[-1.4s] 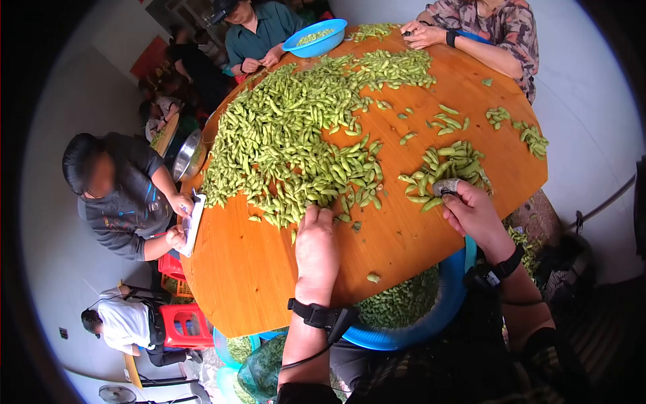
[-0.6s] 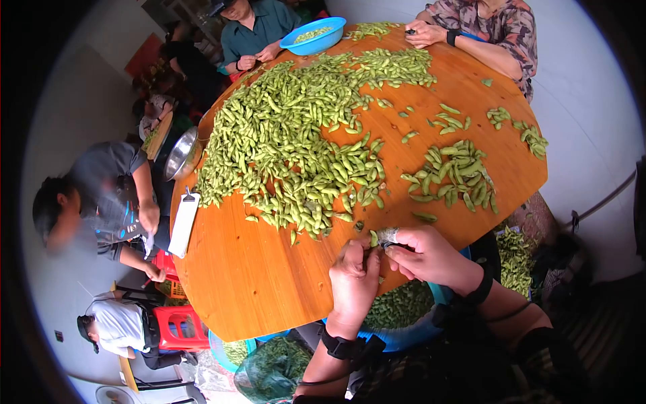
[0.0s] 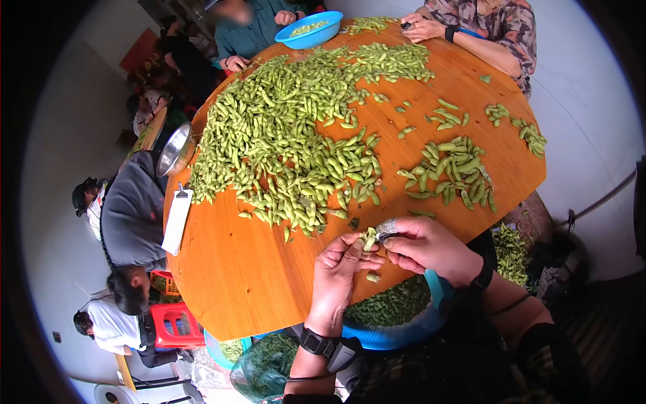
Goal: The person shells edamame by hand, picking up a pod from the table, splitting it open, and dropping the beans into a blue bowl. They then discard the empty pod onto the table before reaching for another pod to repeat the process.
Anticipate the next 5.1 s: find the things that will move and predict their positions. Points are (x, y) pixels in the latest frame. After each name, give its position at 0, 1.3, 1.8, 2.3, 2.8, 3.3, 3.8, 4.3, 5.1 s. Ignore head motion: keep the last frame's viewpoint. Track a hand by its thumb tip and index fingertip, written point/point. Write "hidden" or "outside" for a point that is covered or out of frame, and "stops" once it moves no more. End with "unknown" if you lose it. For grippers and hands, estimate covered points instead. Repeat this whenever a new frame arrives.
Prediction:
small black shelling blade: (387, 236) (397, 223) (385, 229) (382, 226) (396, 220) (384, 233) (384, 235) (384, 228) (461, 189)
left hand: (360, 242)/(364, 233) (354, 228)/(355, 218) (369, 237)/(363, 212) (366, 239)/(364, 217) (363, 231)/(367, 222) (358, 228)/(364, 216) (368, 239)/(365, 215) (358, 230)/(368, 217) (358, 292)/(372, 277)
right hand: (388, 246)/(381, 250) (399, 229)/(391, 232) (383, 237)/(386, 245) (380, 233)/(375, 235) (393, 229)/(393, 230) (380, 239)/(374, 238) (379, 241)/(378, 247) (381, 236)/(373, 232) (459, 197)/(458, 194)

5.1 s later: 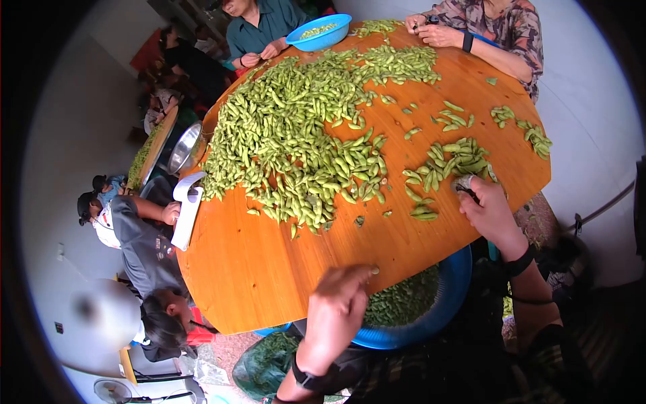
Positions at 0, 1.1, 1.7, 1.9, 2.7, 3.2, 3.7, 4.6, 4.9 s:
small black shelling blade: (464, 189) (396, 224) (394, 219) (390, 223) (464, 169) (431, 204) (392, 219) stops
left hand: (360, 287)/(374, 273) (381, 231)/(380, 223) (367, 217)/(373, 209) (374, 221)/(373, 210) (379, 297)/(392, 288) (334, 198)/(336, 189) (376, 227)/(378, 200) (358, 211)/(365, 205) (368, 220)/(369, 209)
right hand: (463, 197)/(461, 194) (392, 231)/(392, 239) (391, 228)/(384, 226) (386, 231)/(380, 226) (462, 173)/(454, 171) (431, 211)/(421, 207) (388, 227)/(380, 226) (380, 225)/(373, 221) (382, 226)/(374, 222)

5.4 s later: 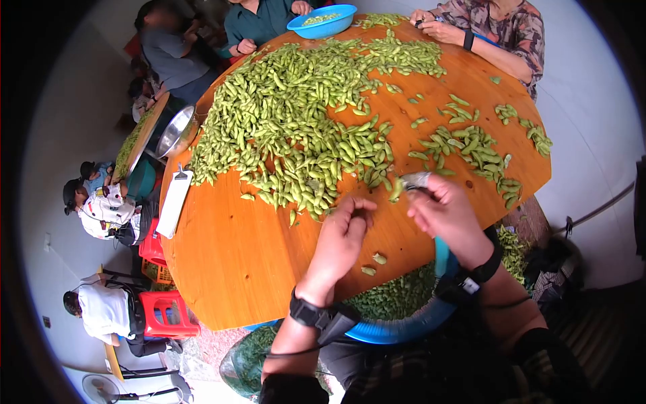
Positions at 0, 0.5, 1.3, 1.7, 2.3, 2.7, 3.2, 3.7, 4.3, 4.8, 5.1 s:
small black shelling blade: (419, 189) (453, 178) (407, 210) (400, 215) (408, 216) (406, 213) (407, 215) (403, 216) (414, 200) (454, 176) (456, 178)
green edamame pod: (397, 189) (436, 180) hidden hidden hidden hidden hidden hidden hidden hidden hidden
green edamame pod: hidden hidden (354, 213) (362, 207) (386, 210) (388, 209) (387, 211) (389, 219) (396, 203) (442, 182) (426, 183)
left hand: (361, 216)/(374, 206) (411, 296)/(414, 289) (344, 207)/(334, 196) (360, 217)/(354, 206) (388, 224)/(385, 211) (391, 221)/(389, 217) (387, 211)/(388, 193) (386, 219)/(392, 206) (381, 232)/(396, 226) (376, 282)/(394, 263) (313, 207)/(320, 199)
right hand: (413, 196)/(401, 185) (449, 183)/(443, 182) (404, 217)/(395, 212) (397, 222)/(398, 229) (404, 225)/(404, 234) (403, 220)/(401, 226) (403, 220)/(405, 222) (404, 225)/(404, 233) (415, 206)/(406, 209) (453, 181)/(453, 188) (453, 181)/(448, 183)

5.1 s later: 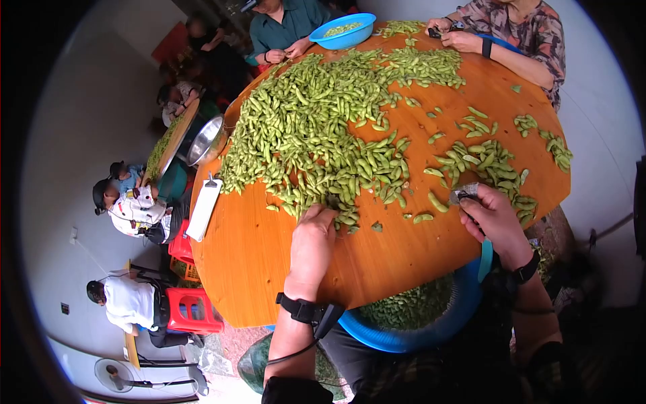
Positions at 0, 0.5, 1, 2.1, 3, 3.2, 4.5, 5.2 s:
small black shelling blade: (466, 197) (406, 235) (405, 238) (403, 236) (402, 246) (404, 243) (406, 249) (407, 249)
green edamame pod: hidden (384, 225) (389, 234) (387, 239) (384, 243) (384, 239) hidden hidden
left hand: (329, 221)/(336, 214) (384, 239)/(385, 229) (391, 246)/(390, 234) (382, 239)/(390, 228) (376, 243)/(383, 231) (378, 243)/(385, 229) (389, 251)/(390, 234) (392, 255)/(390, 236)
right hand: (464, 200)/(459, 202) (402, 243)/(397, 248) (403, 246)/(400, 252) (405, 243)/(399, 246) (397, 254)/(391, 242) (397, 252)/(391, 239) (403, 255)/(399, 260) (405, 256)/(403, 262)

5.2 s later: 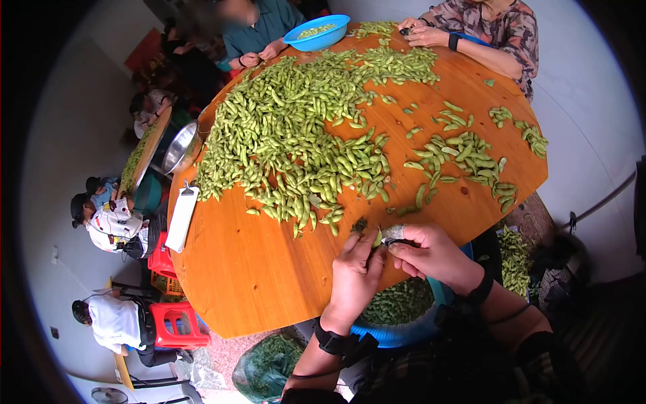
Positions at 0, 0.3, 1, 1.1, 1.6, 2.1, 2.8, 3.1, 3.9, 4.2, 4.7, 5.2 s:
small black shelling blade: (396, 241) (395, 237) (397, 234) (400, 236) (394, 234) (391, 233) (394, 242) (398, 241) (414, 229) (382, 240) (378, 237) (377, 235)
green edamame pod: hidden hidden (379, 231) (381, 230) (379, 232) (372, 237) (377, 239) (379, 244) (395, 233) hidden hidden hidden
left hand: (380, 249)/(377, 230) (379, 247)/(381, 232) (375, 241)/(372, 225) (377, 243)/(375, 226) (380, 246)/(379, 240) (354, 236)/(361, 234) (359, 239)/(359, 233) (372, 245)/(370, 237) (362, 237)/(370, 232) (368, 239)/(373, 224) (372, 239)/(384, 233) (366, 236)/(376, 235)
right hand: (394, 249)/(393, 255) (393, 244)/(392, 250) (391, 243)/(391, 247) (394, 244)/(395, 247) (393, 244)/(389, 245) (390, 240)/(385, 240) (393, 248)/(384, 237) (385, 254)/(390, 242) (404, 239)/(413, 237) (382, 251)/(391, 243) (382, 237)/(385, 233) (374, 241)/(383, 237)

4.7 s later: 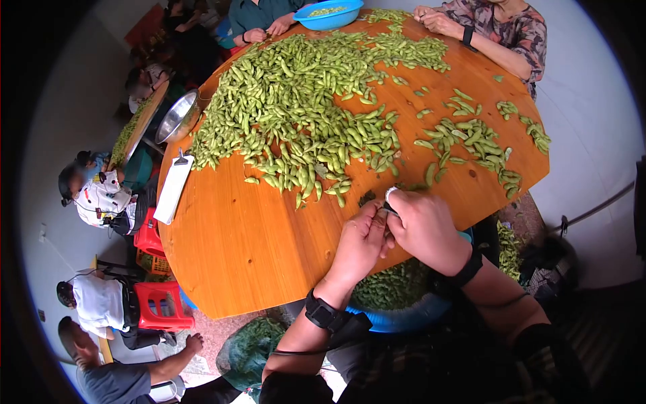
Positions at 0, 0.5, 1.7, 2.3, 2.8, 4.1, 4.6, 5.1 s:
small black shelling blade: (390, 209) (389, 207) (386, 207) (445, 166) (425, 186) (409, 217) (408, 220) (409, 214)
left hand: (383, 211)/(395, 207) (378, 207)/(387, 207) (328, 193)/(355, 188) (350, 204)/(358, 202) (406, 292)/(420, 270) (391, 223)/(385, 198) (391, 224)/(386, 198) (390, 222)/(389, 204)
right hand: (393, 210)/(397, 205) (386, 212)/(396, 209) (376, 211)/(382, 207) (442, 170)/(450, 167) (426, 195)/(435, 190) (408, 226)/(400, 229) (406, 228)/(408, 235) (411, 224)/(400, 223)

